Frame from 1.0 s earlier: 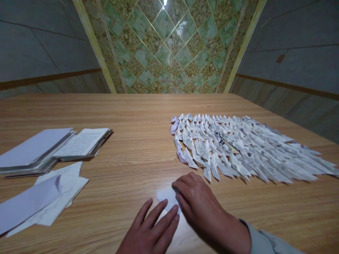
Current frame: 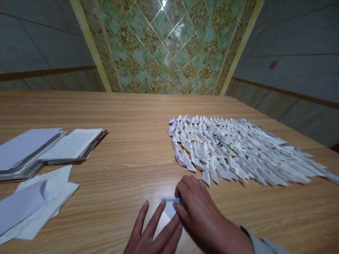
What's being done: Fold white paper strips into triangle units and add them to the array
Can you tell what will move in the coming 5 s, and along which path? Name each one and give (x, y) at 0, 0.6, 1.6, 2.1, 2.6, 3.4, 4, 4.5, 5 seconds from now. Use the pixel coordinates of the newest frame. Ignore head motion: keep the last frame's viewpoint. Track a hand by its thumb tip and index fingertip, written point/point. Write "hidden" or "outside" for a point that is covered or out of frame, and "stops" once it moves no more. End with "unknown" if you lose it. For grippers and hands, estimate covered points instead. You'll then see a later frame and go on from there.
white folded paper piece: (169, 207) (169, 207) (171, 208) (170, 207) (170, 208) (175, 215) (164, 211) (166, 216) (162, 210)
left hand: (178, 237)/(181, 228) (175, 236)/(178, 229) (175, 235)/(180, 228) (176, 238)/(180, 228) (181, 252)/(181, 228) (162, 225)/(170, 216) (155, 209)/(157, 194) (154, 210)/(155, 192) (158, 217)/(156, 186)
right hand: (179, 204)/(177, 200) (173, 205)/(177, 208) (173, 203)/(179, 206) (175, 207)/(180, 207) (177, 202)/(177, 204) (174, 202)/(175, 205) (169, 214)/(166, 204) (170, 217)/(169, 220) (166, 211)/(168, 215)

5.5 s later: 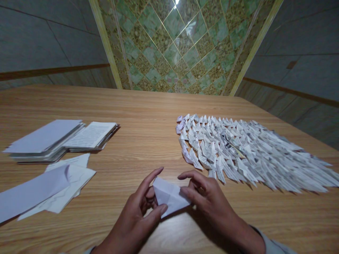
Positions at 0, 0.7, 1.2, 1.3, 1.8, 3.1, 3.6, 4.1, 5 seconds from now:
white folded paper piece: (169, 197) (166, 203) (165, 206) (170, 200) (172, 198) (170, 195) (170, 196) (172, 194) (173, 194)
left hand: (164, 204)/(159, 170) (157, 190)/(159, 170) (160, 193)/(167, 185) (165, 204)/(168, 202) (166, 207)/(168, 207) (160, 201)/(162, 207) (165, 206)/(165, 206) (164, 196)/(162, 200) (167, 197)/(165, 194)
right hand: (182, 189)/(177, 180) (181, 203)/(173, 178) (173, 211)/(169, 206) (174, 210)/(171, 206) (180, 206)/(177, 204) (176, 205)/(176, 202) (178, 196)/(179, 201) (180, 193)/(181, 195) (183, 195)/(178, 189)

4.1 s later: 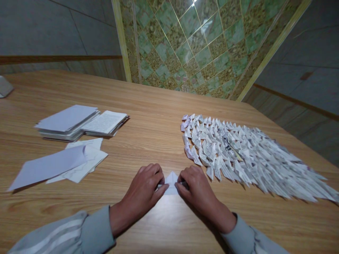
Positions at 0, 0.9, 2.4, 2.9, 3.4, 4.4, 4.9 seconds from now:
white folded paper piece: (172, 183) (173, 183) (170, 186) (171, 184) (171, 177) (173, 178) (173, 179)
left hand: (165, 184)/(163, 187) (167, 185)/(166, 182) (171, 186)/(166, 199) (168, 185)/(165, 190) (164, 182)/(167, 171) (164, 181)/(161, 185) (165, 179)/(161, 182)
right hand: (178, 184)/(179, 185) (181, 185)/(178, 180) (176, 182)/(178, 186) (169, 193)/(174, 187) (180, 177)/(177, 184) (179, 185)/(181, 188) (183, 184)/(184, 187)

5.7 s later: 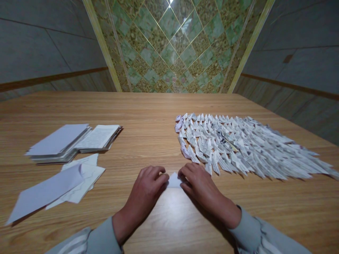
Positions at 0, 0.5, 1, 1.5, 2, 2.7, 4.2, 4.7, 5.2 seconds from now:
white folded paper piece: (174, 181) (174, 180) (172, 183) (173, 184) (175, 186) (174, 187) (170, 188) stops
left hand: (166, 182)/(167, 182) (170, 184)/(170, 188) (172, 185)/(172, 188) (166, 180)/(169, 187) (165, 182)/(168, 188) (164, 181)/(165, 190) (172, 190)/(172, 191) (173, 190)/(174, 194) (169, 186)/(168, 187)
right hand: (182, 184)/(180, 180) (175, 188)/(179, 187) (172, 184)/(175, 187) (180, 180)/(181, 184) (187, 173)/(185, 176) (183, 181)/(185, 189) (169, 187)/(171, 186) (170, 185)/(172, 187) (175, 183)/(174, 180)

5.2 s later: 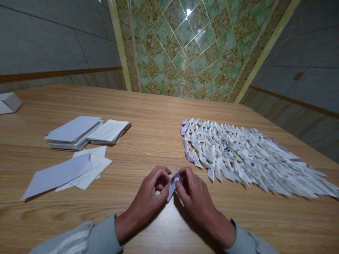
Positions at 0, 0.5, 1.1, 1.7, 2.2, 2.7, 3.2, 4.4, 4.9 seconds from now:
white folded paper piece: (173, 185) (174, 184) (168, 185) (170, 197) (172, 189) (174, 189) (174, 186) (175, 186) (178, 180)
left hand: (172, 185)/(171, 186) (171, 191)/(176, 172) (167, 181)/(169, 180) (171, 193)/(172, 201) (171, 182)/(174, 183) (169, 180)/(171, 182) (169, 180)/(168, 186) (169, 176)/(167, 172) (173, 185)/(172, 187)
right hand: (178, 183)/(177, 180) (179, 188)/(172, 179) (176, 187)/(171, 187) (174, 184)/(176, 185) (178, 180)/(178, 185) (178, 181)/(178, 185) (179, 178)/(179, 183) (179, 177)/(181, 182) (183, 173)/(185, 177)

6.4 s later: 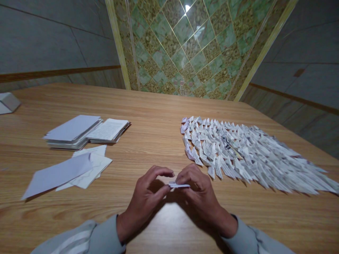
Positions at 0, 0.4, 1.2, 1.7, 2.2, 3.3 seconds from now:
left hand: (170, 184)/(173, 182) (170, 186)/(174, 189) (173, 181)/(179, 183) (176, 189)/(172, 191) (176, 187)/(172, 192) (169, 181)/(174, 185)
right hand: (176, 184)/(178, 190) (176, 185)/(178, 184) (179, 183)/(177, 189) (181, 185)/(178, 189) (180, 187)/(178, 189) (181, 178)/(180, 182)

